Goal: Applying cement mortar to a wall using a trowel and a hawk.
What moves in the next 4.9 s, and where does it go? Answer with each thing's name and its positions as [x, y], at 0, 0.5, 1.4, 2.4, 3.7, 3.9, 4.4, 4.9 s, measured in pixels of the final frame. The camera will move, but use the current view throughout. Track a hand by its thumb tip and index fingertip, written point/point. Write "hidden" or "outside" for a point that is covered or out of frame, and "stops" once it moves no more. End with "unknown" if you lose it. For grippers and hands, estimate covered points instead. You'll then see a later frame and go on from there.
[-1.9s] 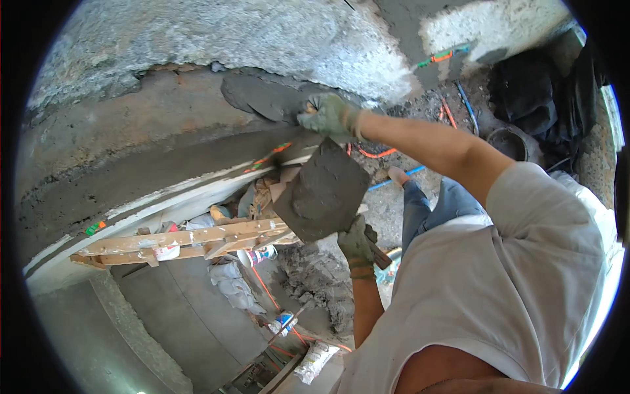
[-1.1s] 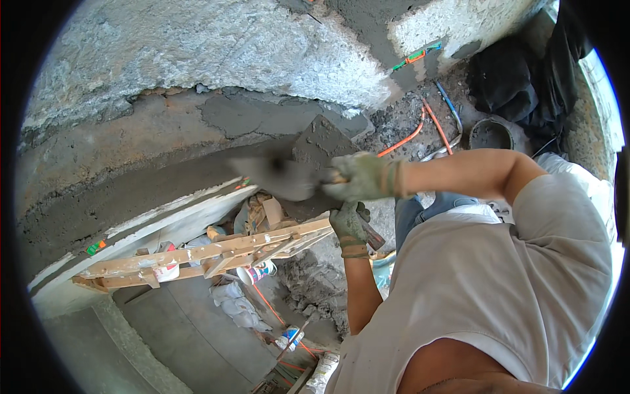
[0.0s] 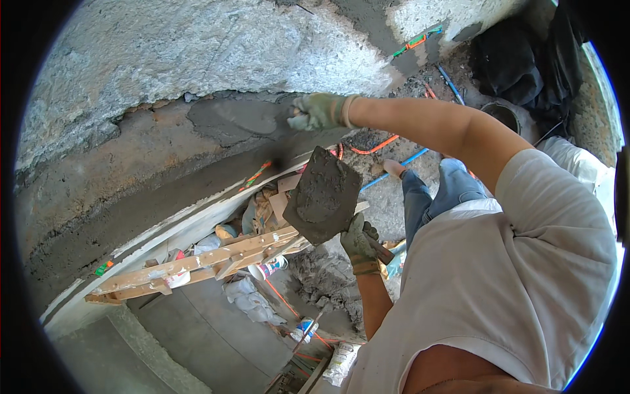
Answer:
steel trowel with wooden handle: [258, 115] [271, 128] [247, 136] [344, 177] [237, 153] [242, 136] [251, 154] [256, 162]
square plastering hawk: [323, 196] [321, 211] [327, 211] [328, 163] [313, 202] [314, 205] [315, 217] [322, 201]
left hand: [360, 216]/[359, 218] [360, 224]/[356, 226] [364, 224]/[361, 224] [374, 184]/[371, 183] [354, 221]/[351, 220] [353, 226]/[350, 225] [357, 226]/[353, 226] [360, 222]/[355, 222]
right hand: [288, 119]/[292, 123] [286, 151]/[288, 155] [259, 154]/[261, 166] [382, 171]/[383, 193] [277, 173]/[292, 162] [274, 160]/[292, 157] [274, 178]/[288, 182] [304, 187]/[299, 182]

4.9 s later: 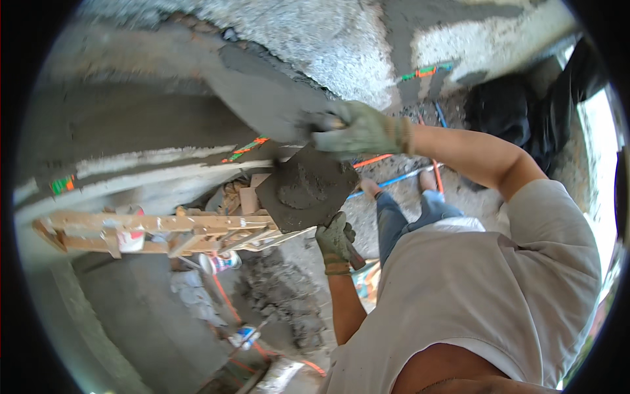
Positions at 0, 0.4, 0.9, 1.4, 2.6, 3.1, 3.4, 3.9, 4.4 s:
steel trowel with wooden handle: [274, 108] [280, 85] [227, 80] [277, 96] [227, 104] [254, 151] [333, 164] [335, 171] [355, 148]
square plastering hawk: [306, 188] [313, 189] [304, 204] [303, 203] [303, 214] [306, 206] [314, 173] [326, 152] [348, 156]
left hand: [340, 217]/[334, 216] [348, 213]/[344, 213] [342, 224]/[338, 224] [341, 221]/[337, 222] [339, 226]/[334, 226] [345, 213]/[339, 212] [354, 198]/[350, 198] [368, 184]/[365, 186] [370, 188]/[370, 188]
right hand: [314, 144]/[307, 142] [329, 84]/[325, 73] [284, 85]/[288, 64] [317, 94]/[324, 78] [242, 110]/[239, 132] [297, 156]/[300, 180] [371, 178]/[377, 175] [370, 160]/[368, 143] [386, 145]/[384, 127]

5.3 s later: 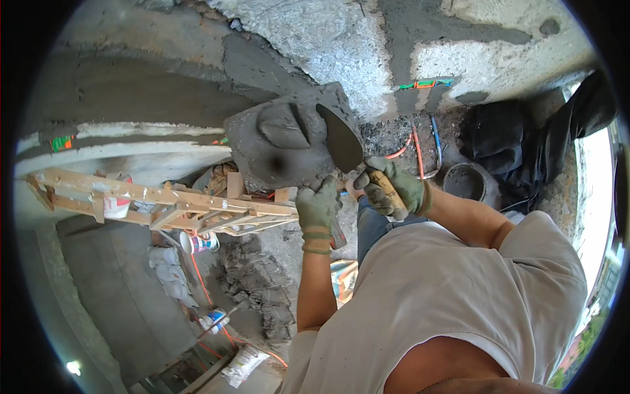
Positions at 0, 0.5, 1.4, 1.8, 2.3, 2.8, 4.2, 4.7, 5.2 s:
steel trowel with wooden handle: [345, 145] [312, 90] [237, 80] [223, 44] [206, 60] [308, 165] [342, 126] [312, 102] [322, 130]
square plastering hawk: [288, 136] [279, 156] [276, 167] [281, 171] [286, 170] [297, 154] [307, 132] [305, 141] [325, 152]
left hand: [333, 181]/[331, 183] [330, 188]/[325, 189] [315, 195]/[311, 194] [318, 200]/[314, 199] [319, 198]/[316, 198] [330, 187]/[326, 188] [345, 169]/[345, 170] [354, 167]/[353, 172] [334, 189]/[340, 183]
right hand: [370, 156]/[364, 182] [348, 110]/[342, 137] [257, 107]/[265, 118] [236, 49]/[230, 71] [210, 76]/[215, 103] [334, 151]/[326, 170] [389, 129]/[383, 110] [360, 119]/[354, 127] [341, 151]/[342, 174]

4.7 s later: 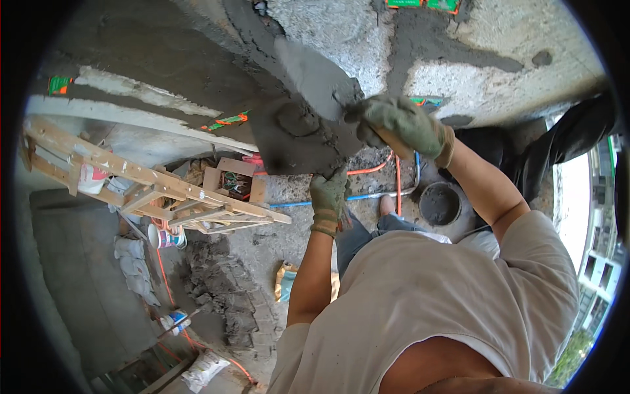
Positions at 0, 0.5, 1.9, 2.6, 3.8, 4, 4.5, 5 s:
steel trowel with wooden handle: [325, 89] [330, 115] [218, 4] [255, 55] [218, 24] [175, 3] [296, 147] [311, 62]
square plastering hawk: [300, 133] [318, 146] [281, 164] [272, 179] [276, 175] [277, 159] [262, 135] [274, 127]
left hand: [344, 165]/[343, 170] [323, 184]/[329, 179] [312, 197]/[308, 198] [303, 207]/[298, 206] [311, 200]/[312, 203] [312, 192]/[312, 194] [300, 177]/[297, 171] [325, 165]/[323, 164]
right hand: [368, 111]/[358, 120] [343, 140]/[344, 159] [225, 7]/[219, 26] [266, 72]/[261, 87] [284, 24]/[289, 10] [241, 13]/outside [346, 145]/[338, 127] [358, 101]/[335, 109]

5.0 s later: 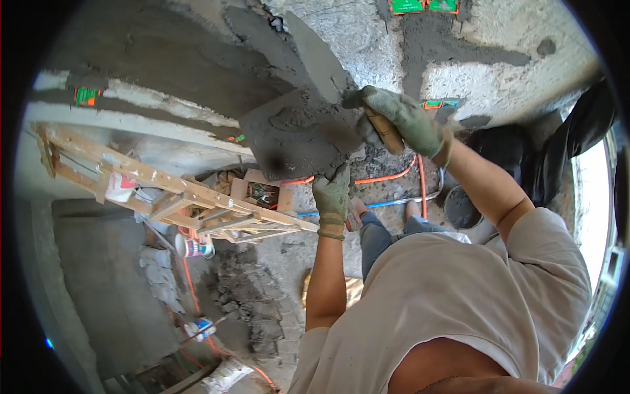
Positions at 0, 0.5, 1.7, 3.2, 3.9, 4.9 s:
steel trowel with wooden handle: [327, 71] [335, 99] [243, 26] [255, 27] [245, 23] [275, 49]
square plastering hawk: [298, 134] [316, 145] [307, 160] [302, 163] [304, 165] [308, 169]
left hand: [348, 168]/[346, 167] [352, 185]/[344, 179] [343, 187]/[338, 187] [332, 197]/[328, 198] [333, 197]/[329, 197] [341, 194]/[338, 195]
right hand: [372, 104]/[353, 113] [359, 118]/[348, 140] [255, 59]/[258, 79] [284, 38]/[287, 61] [261, 38]/[259, 66] [295, 65]/[283, 83]

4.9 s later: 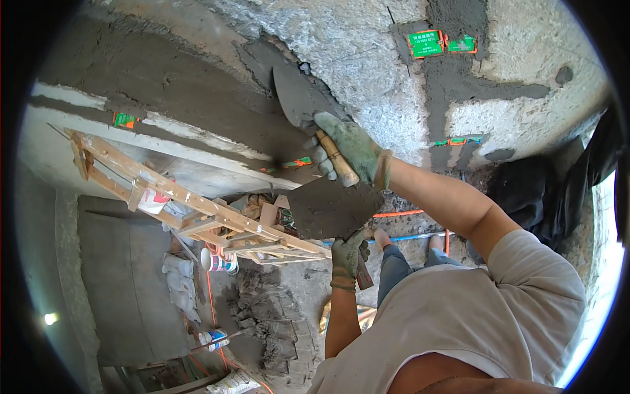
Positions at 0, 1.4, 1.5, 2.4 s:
steel trowel with wooden handle: [300, 101] [342, 165] [403, 184] [495, 258]
square plastering hawk: [333, 207] [346, 203] [356, 190] [449, 239]
left hand: [362, 232]/[359, 232] [368, 236]/[369, 237] [372, 233]/[371, 236] [442, 258]/[439, 259]
right hand: [319, 118]/[309, 134] [386, 164]/[382, 172] [437, 191]/[432, 198] [499, 272]/[500, 273]

